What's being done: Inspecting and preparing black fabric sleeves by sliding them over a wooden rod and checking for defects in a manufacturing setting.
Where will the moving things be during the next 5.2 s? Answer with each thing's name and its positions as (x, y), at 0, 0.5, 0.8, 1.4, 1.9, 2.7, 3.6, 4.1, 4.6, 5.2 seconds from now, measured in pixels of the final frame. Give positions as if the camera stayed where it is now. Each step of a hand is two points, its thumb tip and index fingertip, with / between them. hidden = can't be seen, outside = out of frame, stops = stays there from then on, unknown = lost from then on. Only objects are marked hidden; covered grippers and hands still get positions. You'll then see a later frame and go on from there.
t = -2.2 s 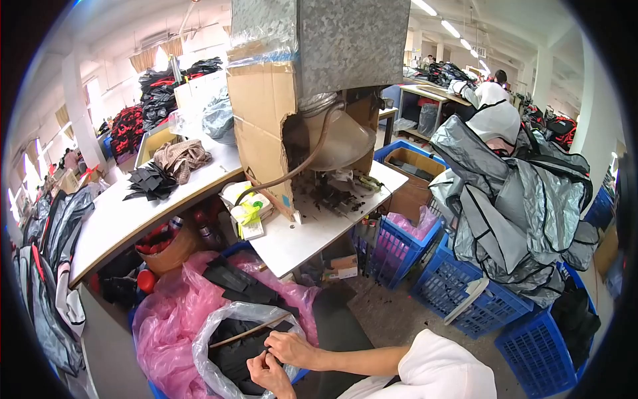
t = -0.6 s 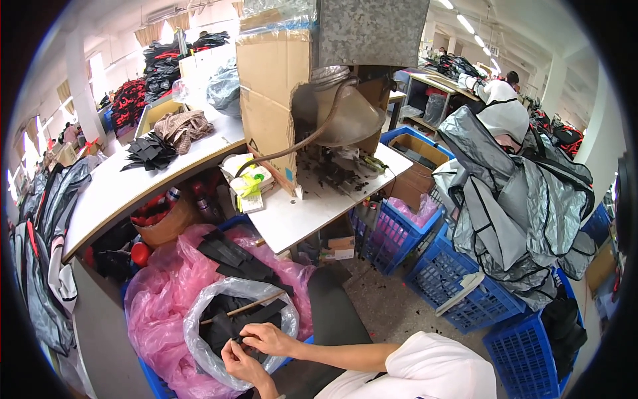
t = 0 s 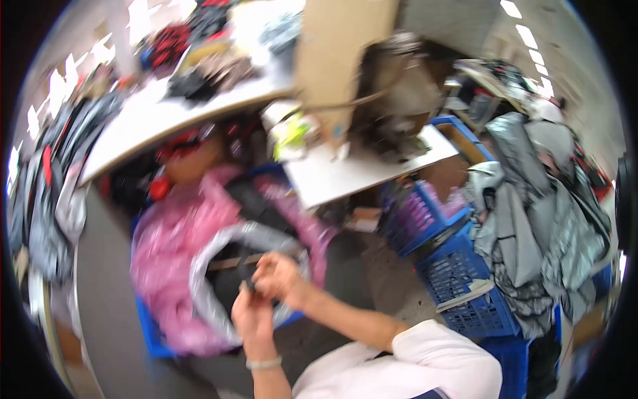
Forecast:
black fabric sleeve: (247, 272) (241, 280) (249, 279) (250, 287) (242, 290) (248, 298) (256, 307) (258, 299) (264, 305) (265, 305)
left hand: (243, 285)/(251, 279) (243, 290)/(254, 298) (240, 283)/(248, 289) (241, 291)/(252, 300) (240, 295)/(250, 307) (235, 297)/(245, 310) (253, 312)/(254, 311) (254, 310)/(253, 296) (264, 319)/(260, 302) (262, 316)/(263, 307)
right hand: (262, 281)/(262, 263) (259, 290)/(254, 268) (261, 290)/(257, 272) (257, 293)/(252, 268) (258, 297)/(247, 275) (261, 304)/(255, 292) (263, 309)/(265, 301) (272, 288)/(271, 275) (273, 290)/(274, 285) (274, 292)/(275, 286)

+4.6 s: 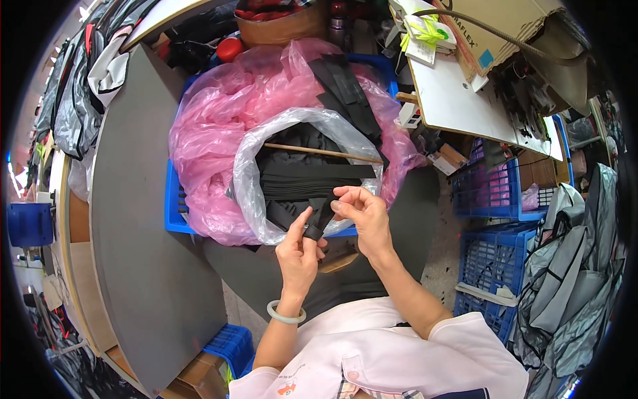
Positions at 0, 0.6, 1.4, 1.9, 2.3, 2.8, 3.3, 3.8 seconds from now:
black fabric sleeve: (319, 218) (320, 219) (301, 222) (308, 229) (298, 214) (296, 208) (299, 219) (300, 218)
left hand: (311, 236)/(315, 213) (311, 231)/(315, 220) (266, 201)/(293, 187) (303, 203)/(309, 221) (271, 186)/(288, 208) (302, 186)/(317, 204) (283, 187)/(290, 191) (299, 197)/(303, 199)
right hand: (337, 205)/(340, 198) (337, 207)/(341, 200) (317, 233)/(305, 237) (308, 236)/(308, 234) (310, 214)/(303, 234) (299, 221)/(301, 231) (308, 224)/(309, 232) (309, 229)/(300, 222)

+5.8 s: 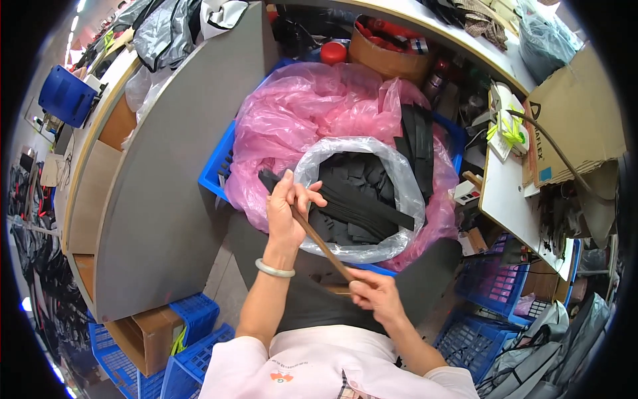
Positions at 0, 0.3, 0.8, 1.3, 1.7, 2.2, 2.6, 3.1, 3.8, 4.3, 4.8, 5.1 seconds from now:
wooden rod: (321, 244) (326, 230) (314, 178) (315, 189) (325, 205) (359, 201) (385, 185) stops
black fabric sleeve: (273, 183) (279, 166) (304, 165) (294, 170) (300, 173) (278, 162) (343, 211) (352, 253) (308, 221) stops
long black webbing strap: (367, 202) (367, 202) (367, 202) (367, 202) (367, 202) (367, 202) (367, 202) (367, 202) (368, 203) (346, 218) (351, 231) (347, 234)
left hand: (284, 172)/(289, 200) (285, 157)/(294, 184) (335, 169)/(339, 195) (281, 168)/(322, 197) (294, 163)/(303, 165) (269, 154)/(276, 159) (349, 212)/(344, 214) (352, 268)/(355, 279) (316, 212)/(320, 211) (322, 208)/(328, 204) (322, 206)/(320, 207) (323, 206)/(315, 205)
right hand: (359, 283)/(354, 267) (356, 281)/(352, 265) (359, 241)/(357, 222) (348, 247)/(342, 231) (357, 256)/(347, 245) (401, 230)/(397, 218) (375, 192)/(368, 186) (353, 237)/(357, 243) (343, 190)/(348, 187) (337, 229)/(344, 215) (357, 239)/(360, 233) (347, 241)/(352, 241)

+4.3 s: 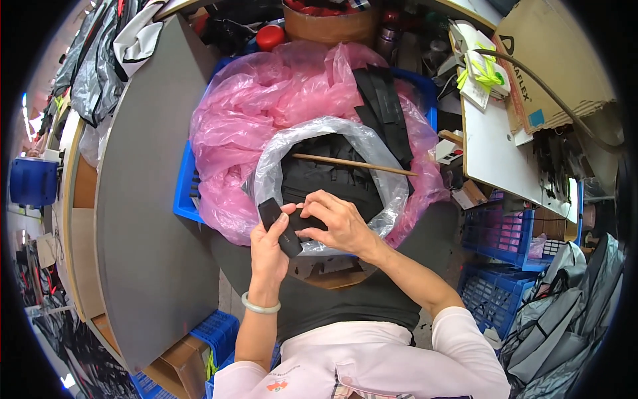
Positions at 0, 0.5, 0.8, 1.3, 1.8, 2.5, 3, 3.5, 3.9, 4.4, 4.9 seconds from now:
black fabric sleeve: (279, 227) (278, 234) (273, 234) (273, 220) (261, 211) (319, 248) (327, 274) (323, 238) (342, 250) (354, 204) (374, 92)
long black webbing strap: (311, 221) (313, 241) (310, 246) (310, 250) (294, 228) (317, 244) (336, 268) (324, 226) (342, 243) (354, 201) (374, 91)
left hand: (285, 215)/(291, 207) (282, 214)/(282, 214) (283, 214)/(276, 214) (293, 207)/(286, 200) (277, 199)/(274, 193) (347, 240)/(336, 236) (346, 283)/(338, 275) (338, 237)/(335, 237) (349, 247)/(365, 254) (365, 220)/(373, 225) (292, 227)/(291, 225)
right hand: (307, 232)/(310, 216) (326, 244)/(326, 239) (316, 248)/(320, 248) (312, 253)/(306, 241) (314, 260)/(300, 239) (338, 267)/(347, 240) (347, 265)/(354, 256) (347, 207)/(348, 204) (337, 215)/(340, 220) (354, 188)/(354, 190) (361, 125)/(366, 120)

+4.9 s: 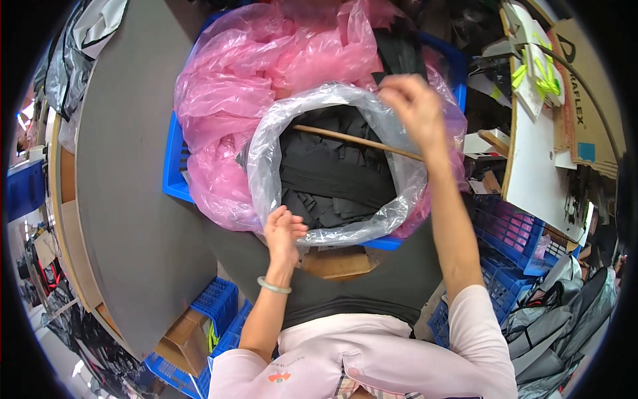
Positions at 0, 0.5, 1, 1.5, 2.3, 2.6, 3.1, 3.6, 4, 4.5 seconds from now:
black fabric sleeve: hidden (314, 223) (320, 221) (353, 236) (353, 216) (349, 221) (380, 216) (395, 178) (389, 191) (376, 211)
left hand: (293, 211)/(292, 206) (303, 221)/(307, 220) (314, 223)/(319, 221) (327, 232)/(316, 210) (349, 219)/(349, 211) (346, 211)/(346, 209) (377, 207)/(374, 210) (378, 193)/(379, 180) (375, 198)/(379, 194) (378, 229)/(373, 223)
right hand: (382, 101)/(388, 94) (328, 222)/(324, 222) (355, 239)/(354, 215) (376, 235)/(377, 230) (357, 218)/(359, 216) (360, 214)/(361, 221) (374, 215)/(382, 221) (401, 203)/(409, 189) (404, 205)/(421, 187) (392, 211)/(406, 204)

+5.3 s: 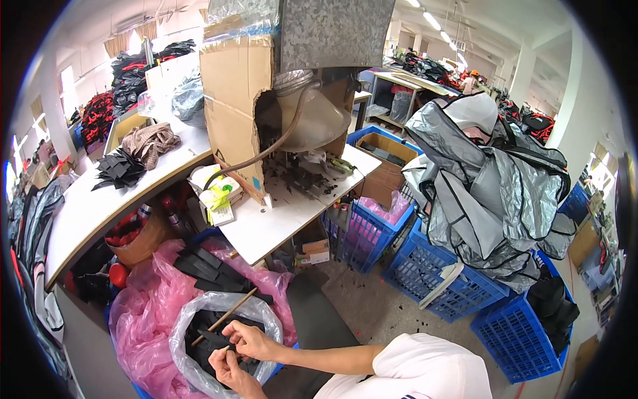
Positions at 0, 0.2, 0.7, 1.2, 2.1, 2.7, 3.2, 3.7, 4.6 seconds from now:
black fabric sleeve: (220, 341) (214, 343) (208, 346) (215, 351) (215, 355) (221, 359) (233, 350) (238, 360) (230, 364)
left hand: (228, 354)/(226, 352) (226, 354)/(228, 350) (213, 361)/(216, 358) (217, 361)/(221, 356) (211, 362)/(220, 362) (215, 363)/(223, 367) (230, 356)/(229, 352) (235, 364)/(236, 363) (233, 369)/(231, 370)
right hand: (236, 345)/(228, 335) (235, 344)/(228, 336) (224, 341)/(216, 327) (225, 347)/(219, 332) (224, 351)/(213, 344) (232, 367)/(215, 355) (234, 345)/(227, 340) (246, 356)/(243, 346) (233, 355)/(229, 349)

